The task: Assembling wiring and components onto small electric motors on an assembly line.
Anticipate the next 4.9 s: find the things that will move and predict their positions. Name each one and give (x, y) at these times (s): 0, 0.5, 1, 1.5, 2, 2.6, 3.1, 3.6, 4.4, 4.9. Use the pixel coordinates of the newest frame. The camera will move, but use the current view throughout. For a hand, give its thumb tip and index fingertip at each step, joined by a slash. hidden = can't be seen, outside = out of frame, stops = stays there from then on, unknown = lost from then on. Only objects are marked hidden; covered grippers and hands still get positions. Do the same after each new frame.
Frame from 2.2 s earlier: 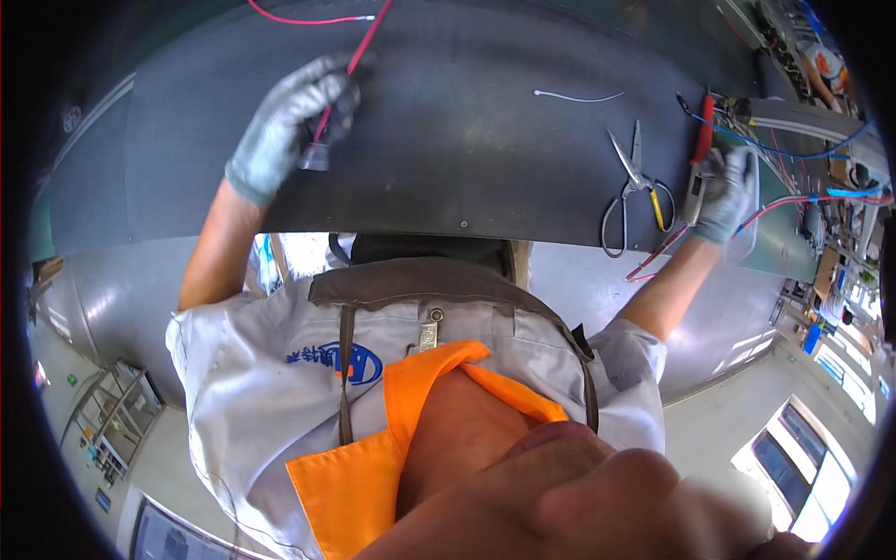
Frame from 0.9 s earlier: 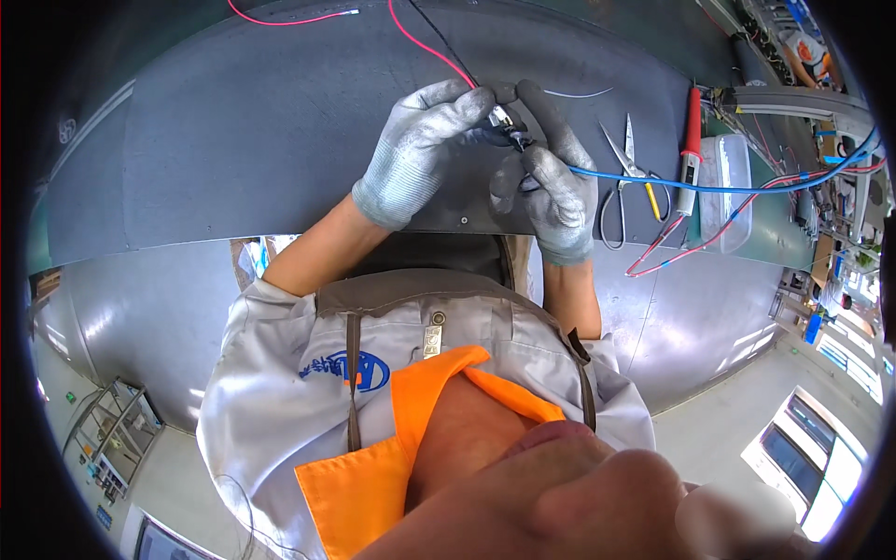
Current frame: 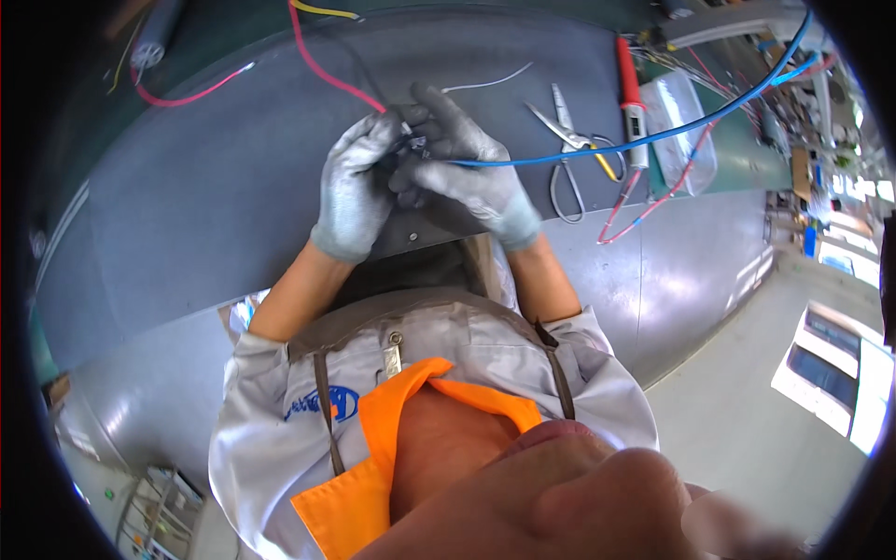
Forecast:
red and black motor leads: (333, 78) (318, 75) (300, 80) (287, 74) (141, 144) (123, 154) stops
blue test cable with black clips: (525, 161) (526, 144) (516, 135) (504, 141) (665, 63) stops
red test probe: (631, 95) (593, 61) (426, 10) (627, 86) stops
grey motor with wires: hidden outside outside outside outside outside outside outside outside (324, 181)
left hand: (380, 119)/(412, 118) (359, 110)/(395, 104) (343, 123)/(380, 109) (356, 112)/(392, 110) (200, 173)/(181, 147) (501, 137)/(522, 108) (505, 105)/(520, 81) (511, 88)/(519, 73) outside (342, 107)/(333, 70)
right hand: (436, 164)/(436, 99) (604, 97)/(614, 80) (463, 28)/(459, 9) (561, 121)/(559, 98) (574, 88)/(570, 76) outside outside outside (455, 43)/(437, 11) (397, 97)/(363, 57)

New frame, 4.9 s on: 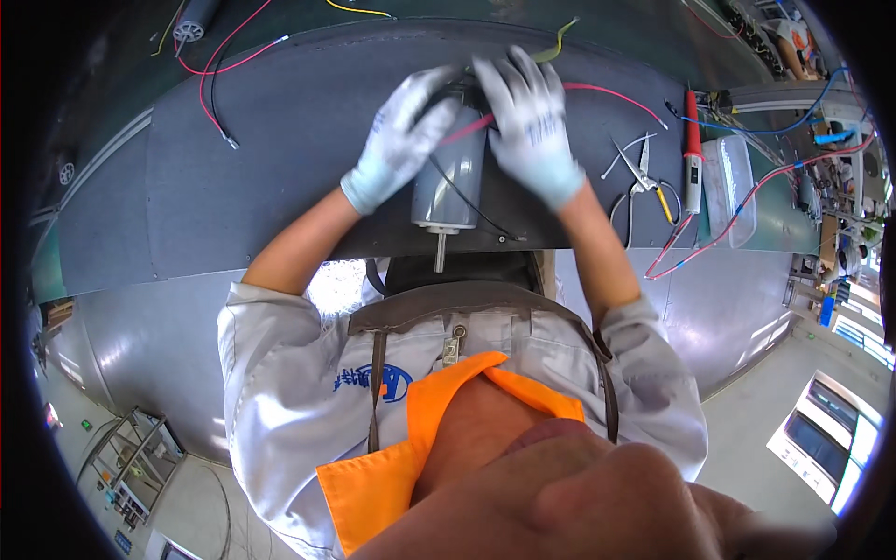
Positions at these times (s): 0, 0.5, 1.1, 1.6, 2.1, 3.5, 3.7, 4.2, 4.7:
grey motor with wires: (449, 175) (460, 166) (452, 162) (490, 195) (482, 205) (485, 208) (484, 209) (497, 218) (512, 218)
white zip tie: (624, 150) (624, 150) (624, 150) (564, 147) (476, 151) (524, 126) (525, 130) (532, 145) (544, 135)
left hand: (450, 108)/(446, 70) (404, 113)/(414, 124) (436, 89)/(406, 131) (484, 121)/(455, 159) (493, 117)/(432, 162) (500, 136)/(492, 136) (505, 144)/(497, 141) (521, 154)/(524, 138) (534, 169)/(531, 155)
right hand: (498, 110)/(477, 66) (509, 220)/(509, 203) (559, 157)/(554, 134) (590, 151)/(587, 144) (525, 168)/(508, 144) (544, 135)/(542, 105) (546, 136)/(542, 105) (553, 150)/(551, 135) (572, 109)/(570, 112)

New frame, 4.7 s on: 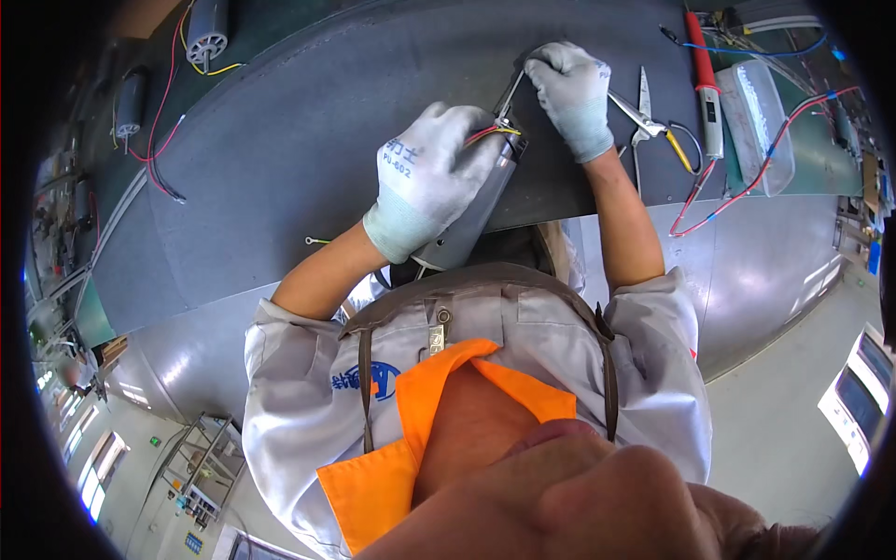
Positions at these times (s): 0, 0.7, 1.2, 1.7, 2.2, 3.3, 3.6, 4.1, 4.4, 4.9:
blue test cable with black clips: (728, 50) (728, 50) (728, 50) (728, 50) (728, 50) (728, 50) (728, 50) (601, 59) (597, 84) (558, 66)
grey motor with wires: (472, 203) (455, 222) (458, 204) outside stops
white zip tie: (511, 92) (538, 84) (562, 77) (512, 78) (360, 167) hidden hidden hidden hidden hidden
scissors with yellow grip: (650, 129) (650, 129) (644, 131) (633, 167) (607, 143) (547, 87) (645, 133) stops
left hand: (491, 139)/(483, 124) (476, 180)/(491, 158) (521, 131)/(511, 106) (500, 43)/(535, 62) (311, 194)/(343, 148) (388, 86)/(411, 74) (383, 103)/(415, 100) (368, 55)/(393, 46) (381, 45)/(406, 43) (368, 61)/(402, 51)
right hand: (536, 56)/(537, 59) (529, 62)/(525, 79) (629, 172)/(655, 138) (614, 194)/(623, 147) (597, 185)/(606, 139) (560, 64)/(547, 50) (725, 72)/(731, 60) (492, 116)/(490, 98) (466, 90)/(460, 36) (448, 81)/(439, 36)

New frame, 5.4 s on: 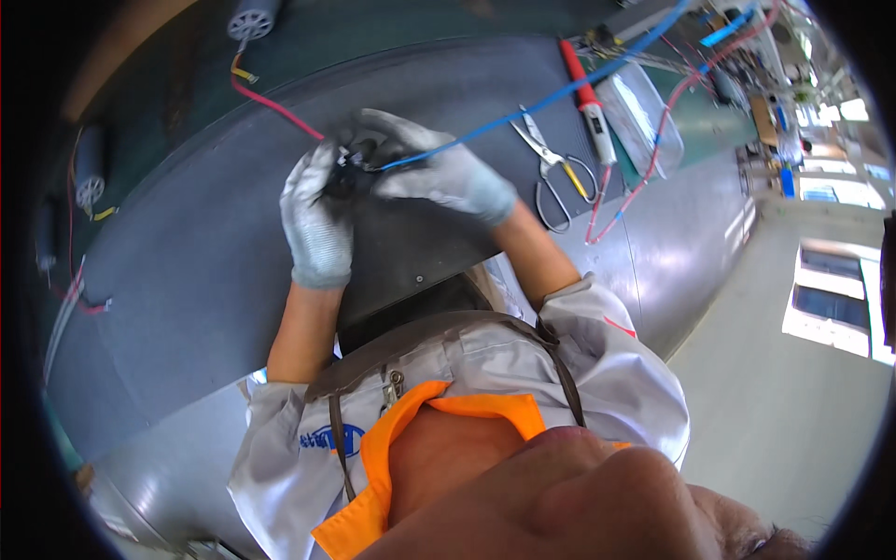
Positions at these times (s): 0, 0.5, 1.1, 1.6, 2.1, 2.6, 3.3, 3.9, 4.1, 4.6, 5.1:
blue test cable with black clips: (462, 140) (446, 141) (392, 136) (438, 99) (525, 103) (652, 1) stops
red test probe: (584, 92) (568, 87) (324, 48) (452, 49) (560, 83) stops
grey motor with wires: hidden hidden outside outside outside outside outside outside outside outside (453, 61)
left hand: (318, 150)/(339, 136) (301, 155)/(322, 139) (294, 152)/(311, 138) (301, 144)/(316, 133) (318, 131)/(328, 139) (365, 135)/(356, 86) (455, 75)/(460, 47) (460, 61)/(460, 45) (465, 57)/(464, 41) (476, 59)/(474, 43) (435, 33)/(415, 10)
right hand: (394, 175)/(382, 114) (570, 110)/(589, 94) (364, 57)/(348, 31) (478, 59)/(468, 36) (459, 146)/(440, 118) (510, 39)/(507, 20) outside/(632, 1) outside outside outside (464, 111)/(479, 71)

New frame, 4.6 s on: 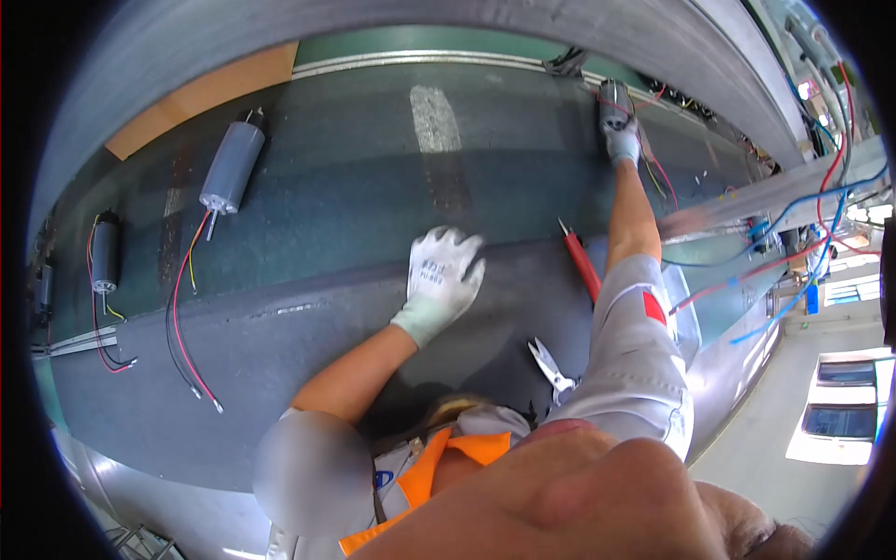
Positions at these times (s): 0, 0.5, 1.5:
grey motor with wires: (615, 108) (433, 307) (371, 423)
left hand: (479, 261)/(480, 240) (430, 243)/(412, 207) (329, 337)/(321, 333)
right hand: (602, 126)/(632, 116) (452, 330)/(479, 278) (497, 445)/(480, 432)

